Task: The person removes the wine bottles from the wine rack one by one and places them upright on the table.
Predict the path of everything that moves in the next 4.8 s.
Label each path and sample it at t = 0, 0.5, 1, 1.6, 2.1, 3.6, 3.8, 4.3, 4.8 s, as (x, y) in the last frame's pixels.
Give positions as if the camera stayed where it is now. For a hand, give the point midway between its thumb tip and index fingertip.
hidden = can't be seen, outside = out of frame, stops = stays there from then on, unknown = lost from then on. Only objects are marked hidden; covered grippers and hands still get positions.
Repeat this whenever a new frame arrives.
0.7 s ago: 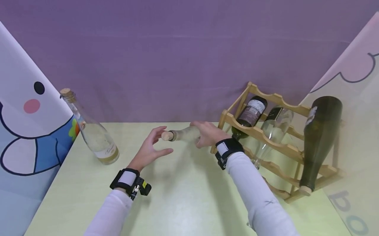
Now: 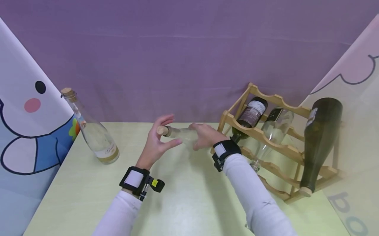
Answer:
clear corked bottle with gold label: (185, 135) (184, 136) (185, 137) (186, 138) (181, 138) (142, 144) (137, 144) (122, 146) (110, 147)
left hand: (176, 127) (180, 129) (178, 132) (177, 126) (172, 121) (142, 110) (137, 111) (120, 111) (104, 110)

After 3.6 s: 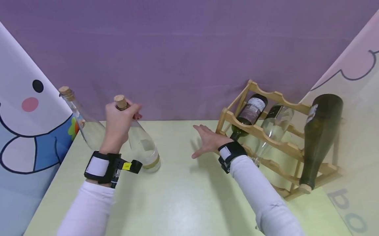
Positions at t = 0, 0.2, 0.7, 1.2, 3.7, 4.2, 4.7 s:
clear corked bottle with gold label: (140, 142) (136, 143) (121, 145) (109, 146) hidden (94, 150) (94, 149)
left hand: (140, 109) (135, 109) (118, 110) (102, 108) unknown

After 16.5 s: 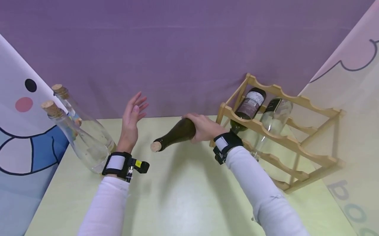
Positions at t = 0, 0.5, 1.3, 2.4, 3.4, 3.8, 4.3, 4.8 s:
large dark green corked bottle: (179, 132) (181, 132) (176, 129) (179, 135) (180, 150) (179, 152) (178, 151) (174, 152)
left hand: (141, 100) (131, 107) (174, 137) (174, 117) (191, 127) (190, 128) (189, 129) (184, 128)
right hand: (184, 130) (186, 130) (185, 129) (190, 131) stops

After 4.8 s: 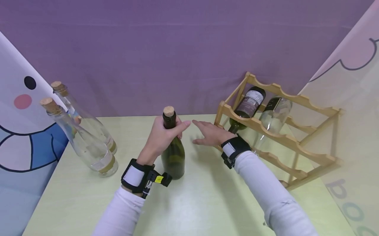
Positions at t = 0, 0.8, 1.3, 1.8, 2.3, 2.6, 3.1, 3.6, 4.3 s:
large dark green corked bottle: (173, 150) (150, 144) (135, 138) (126, 137) (120, 136) stops
left hand: (183, 126) (155, 117) (136, 111) (125, 109) (118, 107) (112, 106) (113, 105) (109, 96) (115, 82)

